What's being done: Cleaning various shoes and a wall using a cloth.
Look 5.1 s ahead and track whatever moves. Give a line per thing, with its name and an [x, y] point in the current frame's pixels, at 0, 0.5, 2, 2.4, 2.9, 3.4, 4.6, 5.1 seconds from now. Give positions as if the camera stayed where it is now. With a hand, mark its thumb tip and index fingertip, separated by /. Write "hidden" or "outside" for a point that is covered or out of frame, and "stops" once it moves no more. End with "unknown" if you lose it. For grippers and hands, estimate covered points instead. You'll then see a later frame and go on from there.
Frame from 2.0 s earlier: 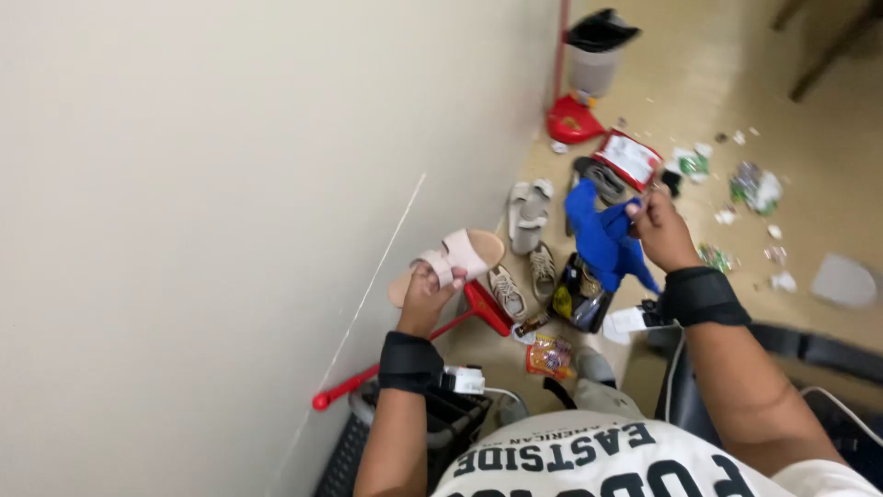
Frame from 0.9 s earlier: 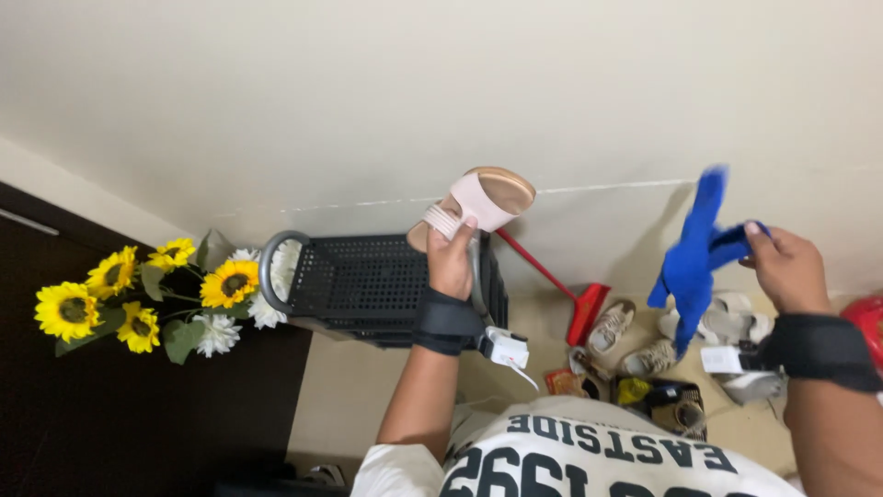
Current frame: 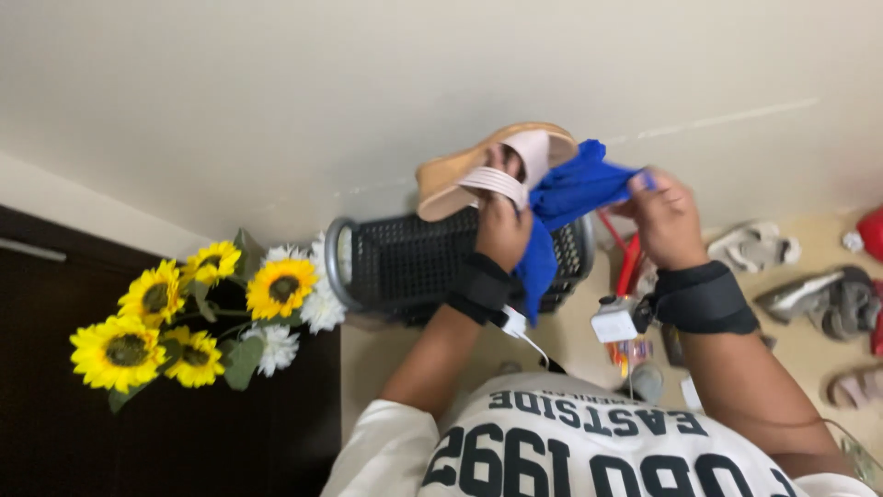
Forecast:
pink wedge sandal: [494, 170] [446, 240] [446, 272] stops
blue cloth: [566, 200] [656, 295] [529, 304] [545, 294] [554, 328] [599, 333] [649, 266] [588, 240]
left hand: [523, 203]/[493, 151] [474, 244]/[454, 214] [524, 324]/[531, 286] [483, 293]/[485, 274] [503, 307]/[510, 277] [525, 344]/[527, 332] [562, 259]/[563, 251] [499, 219]/[501, 213]
right hand: [628, 185]/[615, 195] [770, 260]/[747, 274] [563, 295]/[570, 284] [607, 289]/[605, 288] [622, 310]/[623, 282] [672, 336]/[675, 330] [739, 246]/[744, 239] [673, 205]/[680, 200]

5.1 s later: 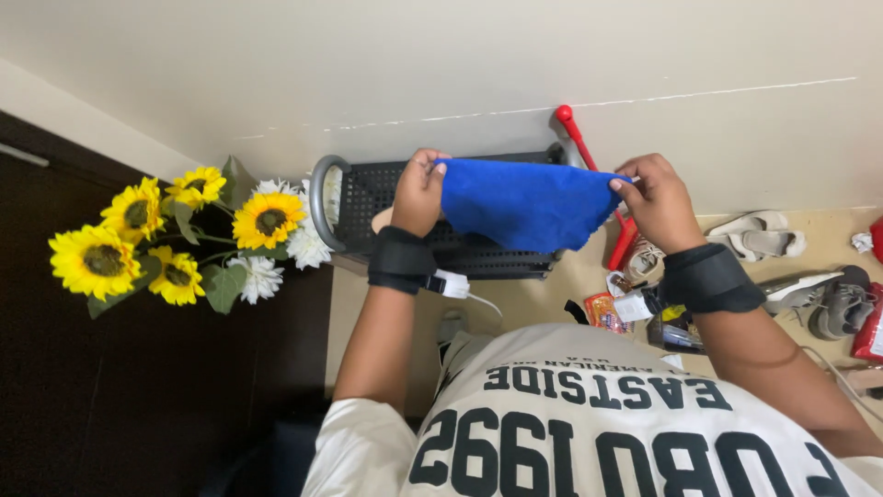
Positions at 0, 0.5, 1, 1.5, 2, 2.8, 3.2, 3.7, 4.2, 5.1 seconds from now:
pink wedge sandal: [385, 220] [385, 220] [385, 220] [385, 220] [385, 220] [385, 220] [385, 220] [385, 220] [385, 220] [434, 219]
blue cloth: [527, 203] [504, 155] [504, 236] [503, 228] [503, 247] [519, 200] [518, 253] [524, 260] [520, 254] [539, 254]
left hand: [445, 167]/[449, 161] [419, 117]/[407, 84] [445, 238]/[455, 222] [458, 212]/[463, 191] [456, 207]/[464, 183] [448, 194]/[459, 179] [458, 270]/[466, 259] [475, 231]/[474, 223] [482, 210]/[482, 194] [449, 226]/[443, 229]
right hand: [616, 182]/[624, 178] [598, 134]/[611, 119] [551, 290]/[550, 254] [553, 251]/[558, 242] [568, 227]/[585, 202] [572, 256]/[572, 237] [553, 309]/[559, 297] [568, 299]/[573, 294] [570, 284]/[579, 284] [573, 280]/[580, 269]

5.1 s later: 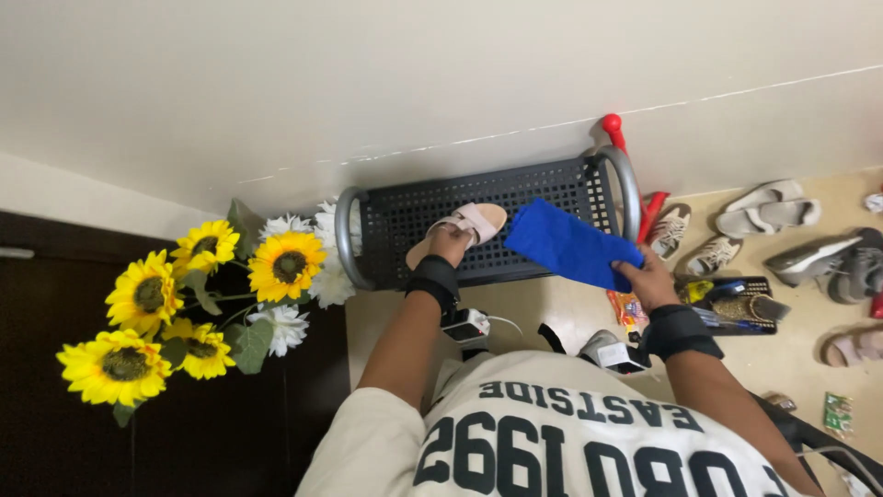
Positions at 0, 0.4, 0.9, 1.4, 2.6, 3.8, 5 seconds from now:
pink wedge sandal: [458, 231] [442, 233] [442, 228] [427, 371] hidden hidden hidden
blue cloth: [573, 244] [649, 224] [641, 150] [649, 213] [614, 178] [669, 189] [676, 180]
left hand: [470, 232]/[462, 235] [456, 216]/[452, 214] [471, 165]/[464, 131] [523, 187]/[518, 151] [529, 195]/[526, 148] [531, 194]/[489, 128] [529, 192]/[509, 152]
right hand: [616, 264]/[618, 251] [677, 206]/[676, 180] [641, 152]/[657, 121] [537, 174]/[506, 151] [593, 142]/[592, 118] [711, 103]/[741, 98] [695, 126]/[703, 123]

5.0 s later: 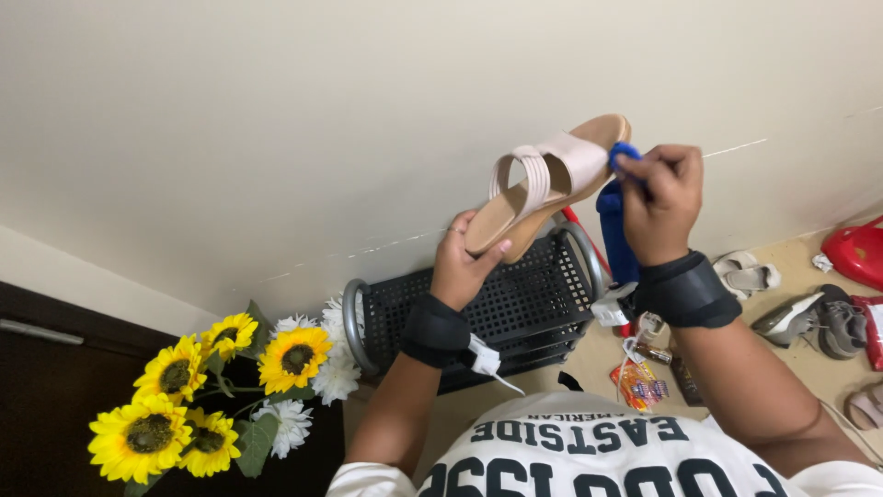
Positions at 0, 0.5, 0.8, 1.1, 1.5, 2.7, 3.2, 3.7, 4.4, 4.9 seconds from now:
pink wedge sandal: [548, 185] [552, 182] [557, 185] [565, 201] [572, 192] [536, 198] [523, 194] [533, 177] [510, 206] [469, 227]
blue cloth: [617, 214] [594, 235] [603, 242] [618, 240] [585, 243] [538, 293] [543, 305] [554, 276] [579, 221] [485, 328]
left hand: [507, 242]/[487, 214] [516, 248]/[486, 210] [519, 250]/[488, 207] [519, 263]/[503, 213] [536, 256]/[504, 214] [514, 264]/[500, 213] [497, 250]/[473, 205] [492, 234]/[467, 206] [465, 259]/[449, 233] [433, 293]/[410, 258]
right hand: [619, 174]/[622, 170] [605, 190]/[610, 183] [620, 184]/[628, 180] [609, 198]/[612, 188] [593, 236]/[589, 235] [528, 241]/[521, 230] [517, 265]/[507, 250] [528, 222]/[518, 213] [596, 159]/[591, 152] [475, 276]/[462, 267]

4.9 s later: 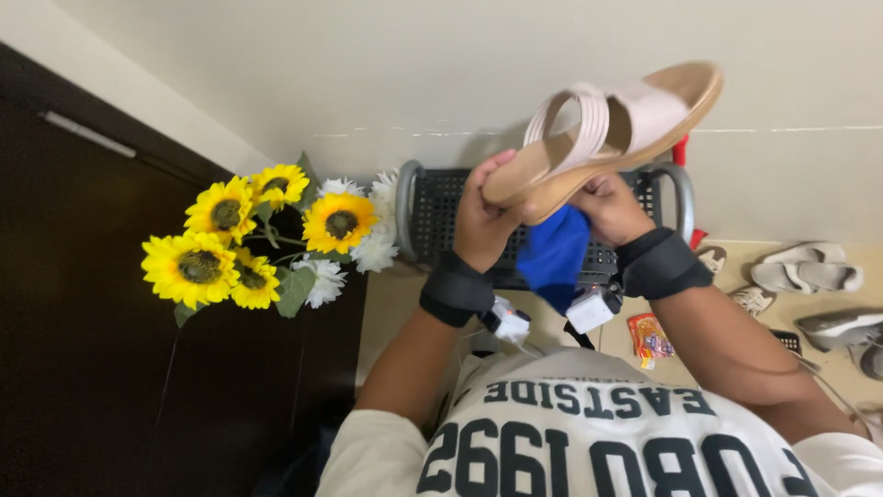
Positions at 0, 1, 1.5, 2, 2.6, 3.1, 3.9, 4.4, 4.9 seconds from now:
pink wedge sandal: [602, 138] [436, 203] [457, 208] [464, 218] [531, 177] [641, 97] outside outside outside
blue cloth: [555, 253] [633, 373] [659, 383] [634, 358] [619, 172] [706, 163] [730, 76] [647, 100] [652, 84]
left hand: [531, 204]/[510, 155] [443, 236]/[418, 212] [466, 253]/[429, 226] [466, 255]/[436, 239] [494, 240]/[466, 195] [564, 155]/[551, 122] [557, 14]/outside outside outside
right hand: [563, 194]/[551, 179] [623, 352]/[613, 341] [650, 357]/[643, 348] [617, 337]/[611, 326] [621, 157]/[626, 135] [777, 66]/[803, 54] outside outside [641, 44]/outside

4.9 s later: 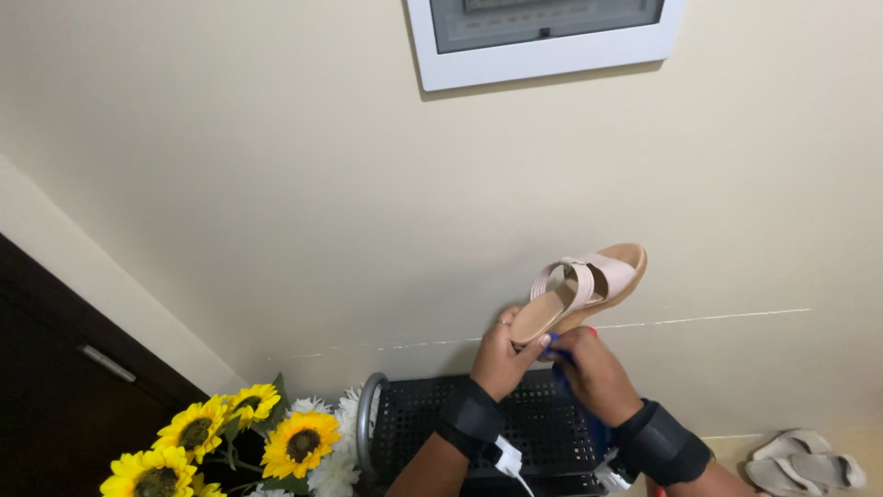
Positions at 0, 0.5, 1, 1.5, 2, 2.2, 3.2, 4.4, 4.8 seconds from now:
pink wedge sandal: [579, 290] [581, 321] [579, 341] [593, 381] [606, 417] [609, 439] [604, 471] [575, 368] [560, 370]
blue cloth: [574, 389] [589, 426] [599, 426] [646, 442] [675, 471] [678, 473] [683, 487] [552, 478] [564, 474]
left hand: [545, 338]/[525, 309] [546, 362]/[534, 342] [546, 383]/[537, 363] [558, 428]/[538, 391] [565, 471]/[575, 414] [564, 480]/[587, 433] outside/[599, 462] [536, 408]/[516, 375] [529, 411]/[517, 392]
right hand: [564, 370]/[551, 349] [571, 371]/[570, 356] [603, 360]/[601, 345] [659, 364]/[668, 361] [669, 400]/[666, 389] [662, 403]/[656, 392] [646, 447]/[631, 434] [556, 422]/[555, 415] [557, 413]/[552, 407]

